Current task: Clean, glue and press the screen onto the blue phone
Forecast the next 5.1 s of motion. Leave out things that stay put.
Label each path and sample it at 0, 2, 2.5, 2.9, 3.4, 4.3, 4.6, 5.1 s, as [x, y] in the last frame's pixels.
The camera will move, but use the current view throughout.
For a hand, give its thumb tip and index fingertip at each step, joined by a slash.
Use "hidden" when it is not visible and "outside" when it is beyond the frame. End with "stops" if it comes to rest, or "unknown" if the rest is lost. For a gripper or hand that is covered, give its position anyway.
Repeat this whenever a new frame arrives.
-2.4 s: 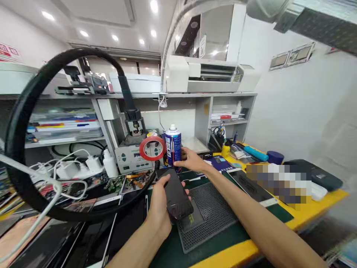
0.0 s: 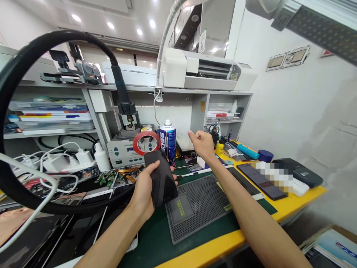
smartphone with black screen: [161, 177] hidden [153, 175] [150, 170] [144, 166] [157, 173] [162, 179] [165, 186]
small white cleaning wipe: [201, 162] [159, 176] [156, 181] [152, 192] [156, 184] [162, 174] [169, 157] [166, 157]
right hand: [189, 131]/[193, 142] [160, 165]/[167, 162] [147, 180]/[153, 178] [145, 195]/[152, 171] [147, 180]/[151, 155] [158, 171]/[162, 141] [168, 152]/[171, 153] [163, 152]/[176, 158]

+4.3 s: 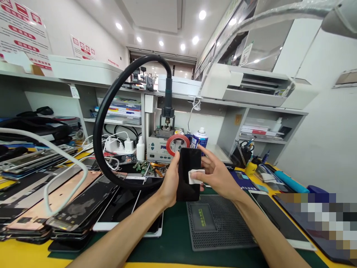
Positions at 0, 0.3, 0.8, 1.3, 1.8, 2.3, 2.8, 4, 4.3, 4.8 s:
smartphone with black screen: [189, 174] [193, 182] [196, 189] [192, 178] [185, 170] [190, 174] [193, 180] [195, 183] [189, 178] [186, 173]
small white cleaning wipe: [196, 176] [204, 163] [201, 162] [187, 171] [179, 193] [188, 172] [199, 158] [200, 160] [195, 179] [191, 193]
left hand: [181, 152]/[200, 157] [186, 156]/[209, 175] [189, 158]/[213, 185] [183, 153]/[204, 162] [177, 149]/[197, 157] [183, 153]/[201, 161] [187, 155]/[208, 175] [188, 157]/[210, 181] [182, 154]/[203, 169] [177, 152]/[197, 164]
right hand: [193, 172]/[197, 147] [204, 158]/[204, 160] [199, 157]/[208, 166] [184, 168]/[191, 161] [176, 195]/[184, 163] [186, 169]/[191, 167] [201, 154]/[207, 180] [201, 156]/[208, 182] [189, 174]/[191, 173] [184, 193]/[187, 171]

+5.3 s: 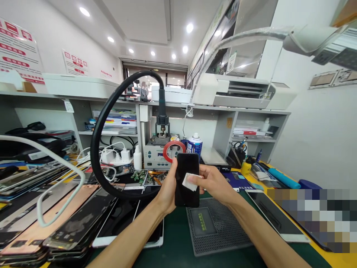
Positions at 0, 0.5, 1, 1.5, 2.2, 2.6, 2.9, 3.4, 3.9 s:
smartphone with black screen: [187, 180] [189, 185] [186, 181] [188, 182] [190, 186] [194, 193] [195, 198] [212, 186] [202, 200]
small white cleaning wipe: [191, 182] [195, 165] [196, 191] [195, 175] [197, 162] [194, 170] [201, 179] [216, 180] [205, 195]
left hand: [178, 159]/[199, 169] [179, 161]/[198, 174] [175, 159]/[191, 165] [179, 160]/[199, 173] [182, 163]/[205, 178] [195, 170]/[206, 182] [201, 176]/[212, 191] [196, 202]/[194, 197] [186, 189]/[214, 205]
right hand: [188, 177]/[188, 178] [196, 163]/[203, 184] [192, 193]/[184, 172] [196, 171]/[202, 188] [199, 156]/[199, 181] [193, 168]/[203, 176] [197, 178]/[209, 182] unknown

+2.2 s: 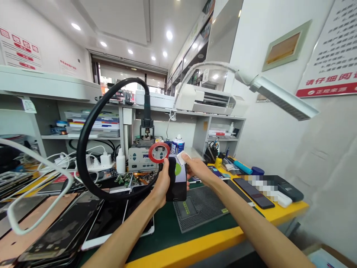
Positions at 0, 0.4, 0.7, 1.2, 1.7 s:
smartphone with black screen: [177, 178] [180, 183] [181, 187] [193, 178] [186, 188]
small white cleaning wipe: [181, 158] [179, 165] [185, 172] [197, 172] [188, 184]
left hand: [170, 160]/[188, 171] [180, 165]/[189, 174] [185, 169]/[193, 180] [181, 194]/[179, 190] [173, 182]/[195, 189]
right hand: [183, 153]/[183, 173] [179, 163]/[186, 169] [182, 171]/[191, 174] unknown

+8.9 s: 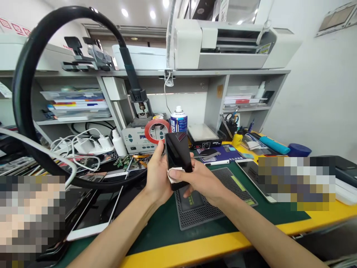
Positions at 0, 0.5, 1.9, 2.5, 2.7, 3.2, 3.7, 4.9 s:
smartphone with black screen: [179, 159] [167, 157] [163, 158] [165, 153] [170, 146] [168, 145] stops
small white cleaning wipe: [175, 175] [169, 185] [185, 183] [185, 178] [186, 174] [186, 177] stops
left hand: [164, 141]/[190, 150] [150, 141]/[177, 146] [146, 140]/[176, 150] [150, 139]/[180, 146] [169, 167]/[175, 159] [176, 179]/[174, 171] stops
right hand: [169, 173]/[174, 168] [160, 183]/[171, 186] [177, 178]/[171, 187] [177, 172]/[172, 181] [179, 167]/[171, 172] [179, 170]/[177, 184] [178, 170]/[174, 182] [179, 172]/[179, 184]

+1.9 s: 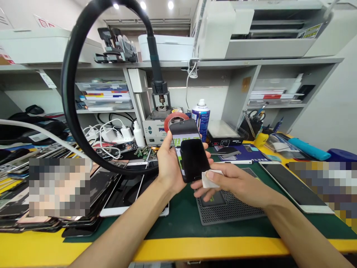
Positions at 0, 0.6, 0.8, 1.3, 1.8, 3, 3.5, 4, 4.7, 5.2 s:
smartphone with black screen: [190, 150] [191, 145] [197, 138] [195, 138] [196, 138] [194, 135] [192, 136] [191, 141] [179, 138] [188, 141]
small white cleaning wipe: [211, 179] [210, 173] [212, 169] [212, 172] [213, 172] [212, 173] stops
metal tweezers: hidden hidden hidden hidden hidden hidden hidden [219, 151] [219, 151] [210, 154]
left hand: [173, 131]/[203, 144] [176, 130]/[206, 140] [196, 160]/[201, 152] [203, 173]/[199, 164] [204, 173]/[200, 166] [203, 171]/[200, 164] [204, 170]/[201, 165] [203, 165]/[198, 166] [193, 156]/[187, 151] [198, 161]/[196, 156]
right hand: [205, 172]/[196, 180] [204, 166]/[196, 174] [206, 161]/[196, 166] [207, 164]/[203, 178] [207, 164]/[201, 176] [208, 166]/[206, 178] [206, 169]/[203, 177] [202, 167]/[195, 172] [221, 145]/[216, 156] [213, 154]/[214, 153]

